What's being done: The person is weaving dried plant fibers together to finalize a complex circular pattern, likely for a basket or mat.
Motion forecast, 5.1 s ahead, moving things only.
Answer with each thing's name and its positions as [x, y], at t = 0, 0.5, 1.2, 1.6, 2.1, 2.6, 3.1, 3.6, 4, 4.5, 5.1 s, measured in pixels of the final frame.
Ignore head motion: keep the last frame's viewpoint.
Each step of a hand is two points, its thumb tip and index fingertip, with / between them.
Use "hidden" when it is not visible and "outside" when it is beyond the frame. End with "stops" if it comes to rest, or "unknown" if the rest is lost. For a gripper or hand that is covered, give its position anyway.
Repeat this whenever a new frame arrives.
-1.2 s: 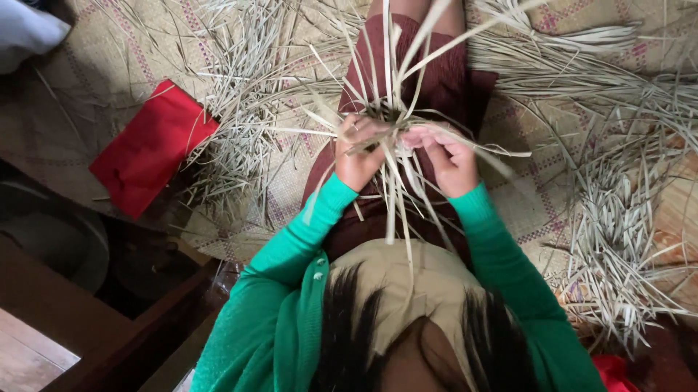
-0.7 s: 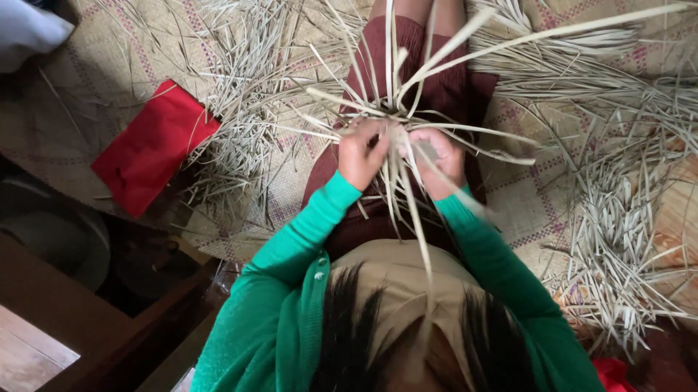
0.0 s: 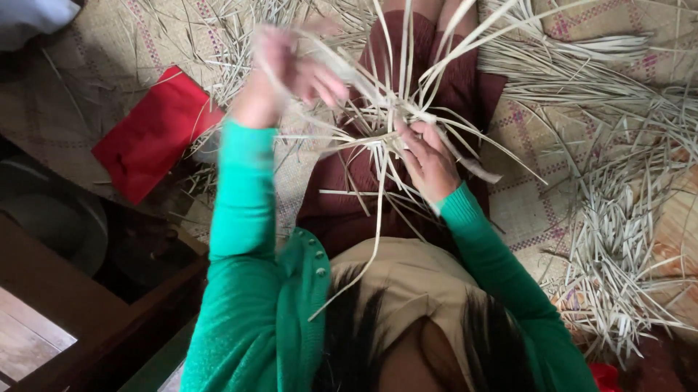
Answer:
left hand: [255, 22]/[330, 58] [310, 190]/[339, 184] [389, 141]/[386, 132] [375, 126]/[377, 133] [385, 131]/[380, 133] [386, 133]/[387, 128] [388, 134]/[388, 131] [401, 136]/[398, 127] [394, 134]/[394, 136] [391, 131]/[393, 133] [402, 126]/[401, 127]
right hand: [403, 151]/[394, 120] [403, 150]/[400, 134] [407, 151]/[389, 158] [466, 156]/[457, 140] [419, 163]/[414, 152] [391, 140]/[393, 138] [392, 150]/[400, 144] [411, 132]/[407, 131] [414, 131]/[408, 119] [409, 141]/[404, 142] [404, 146]/[409, 143]

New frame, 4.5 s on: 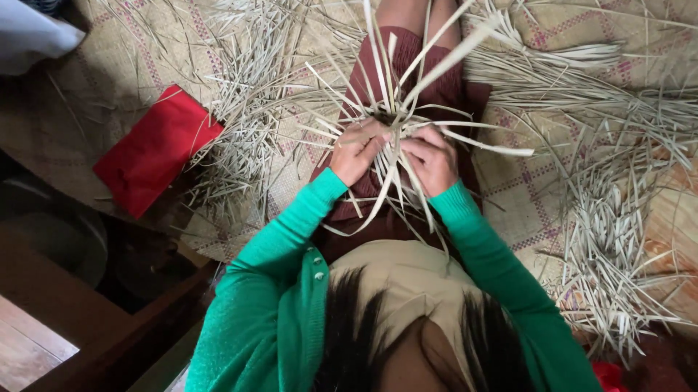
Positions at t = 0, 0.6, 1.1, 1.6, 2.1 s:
left hand: [387, 136]/[389, 138] [397, 131]/[396, 132] [398, 141]/[395, 142] [396, 150]/[399, 142] [385, 127]/[388, 132]
right hand: [404, 147]/[399, 147] [400, 150]/[404, 147] [413, 132]/[408, 126] [407, 135]/[401, 128] [400, 153]/[403, 150]

